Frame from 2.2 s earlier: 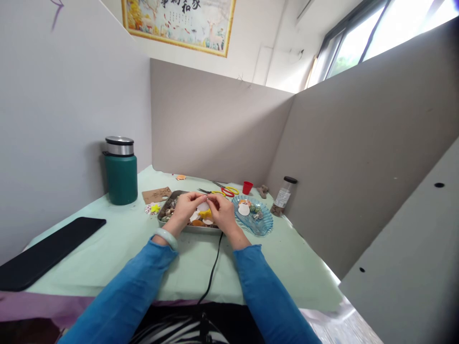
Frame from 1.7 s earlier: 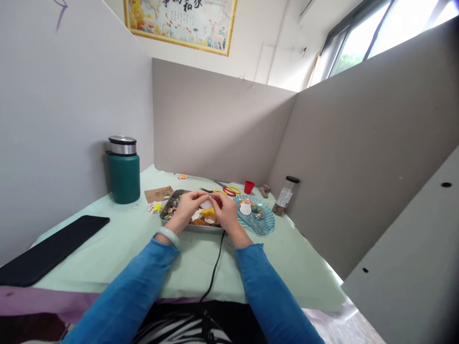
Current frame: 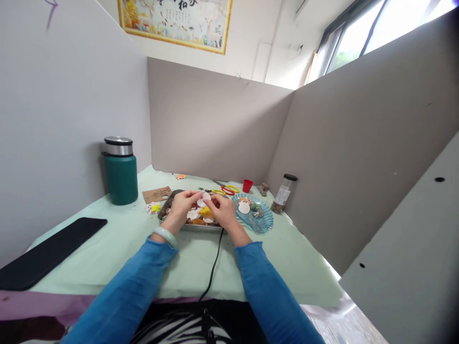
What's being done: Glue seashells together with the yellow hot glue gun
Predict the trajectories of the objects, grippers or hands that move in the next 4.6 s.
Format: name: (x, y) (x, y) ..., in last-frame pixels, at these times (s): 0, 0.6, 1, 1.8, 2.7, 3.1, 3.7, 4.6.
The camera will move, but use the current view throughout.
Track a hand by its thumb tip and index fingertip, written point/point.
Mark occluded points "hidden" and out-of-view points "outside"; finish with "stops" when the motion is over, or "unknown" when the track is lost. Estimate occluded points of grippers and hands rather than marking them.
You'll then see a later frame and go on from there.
right hand: (206, 199)/(208, 203) (210, 197)/(212, 205) (211, 197)/(208, 196) (211, 197)/(208, 199) (217, 195)/(212, 187) (214, 195)/(212, 191) stops

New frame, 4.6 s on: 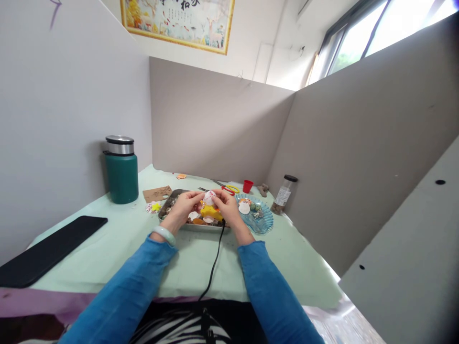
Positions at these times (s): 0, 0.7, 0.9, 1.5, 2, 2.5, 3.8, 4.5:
white scallop shell craft piece: (209, 198) (210, 196) (209, 197) (209, 203) (207, 198) (208, 196) (244, 207) (245, 207)
left hand: (209, 195)/(207, 198) (208, 194)/(207, 198) (209, 195)/(208, 199) (209, 197)/(208, 203) (205, 191)/(206, 195) (206, 192)/(203, 200) (201, 192)/(200, 193) (180, 198)/(181, 200)
right hand: (212, 197)/(211, 193) (212, 195)/(213, 194) (213, 195)/(214, 190) (213, 197)/(214, 199) (212, 196)/(213, 198) (211, 195)/(213, 198) (249, 209)/(248, 208) (211, 214)/(215, 211)

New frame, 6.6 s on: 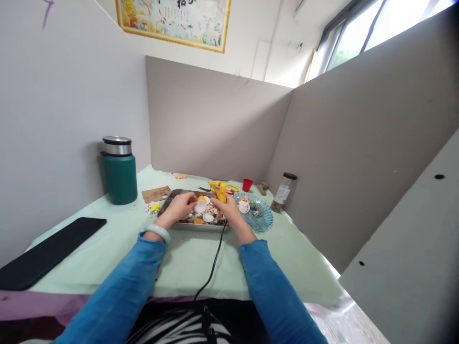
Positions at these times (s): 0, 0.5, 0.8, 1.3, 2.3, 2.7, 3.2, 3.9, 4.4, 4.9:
yellow hot glue gun: (219, 188) (217, 192) (219, 194) (219, 192) (219, 193) (219, 193) (219, 193) (214, 195) stops
white scallop shell: (201, 206) (205, 207) (210, 211) (213, 211) (213, 211) (213, 211) (212, 210) (205, 209) stops
left hand: (196, 204)/(198, 204) (202, 200)/(204, 201) (182, 196)/(184, 196) (176, 219)/(180, 214) (196, 208)/(198, 205) (191, 211)/(194, 211) (190, 206)/(192, 204) (188, 210)/(186, 214) (195, 213)/(197, 214) (198, 206)/(200, 205)

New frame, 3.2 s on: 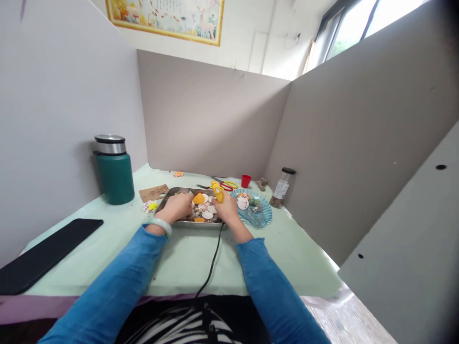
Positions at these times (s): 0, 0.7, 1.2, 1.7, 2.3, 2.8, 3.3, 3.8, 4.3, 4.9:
tiny brownish seashell: hidden hidden hidden hidden hidden hidden hidden hidden (193, 198) (203, 201)
left hand: (188, 204)/(190, 202) (187, 208)/(185, 213) (193, 211)/(196, 211) (197, 203)/(199, 203) (185, 207)/(190, 208) (198, 202)/(197, 203) (190, 208)/(194, 208) (190, 211)/(193, 210) (196, 199)/(191, 203) (208, 202)/(203, 200)

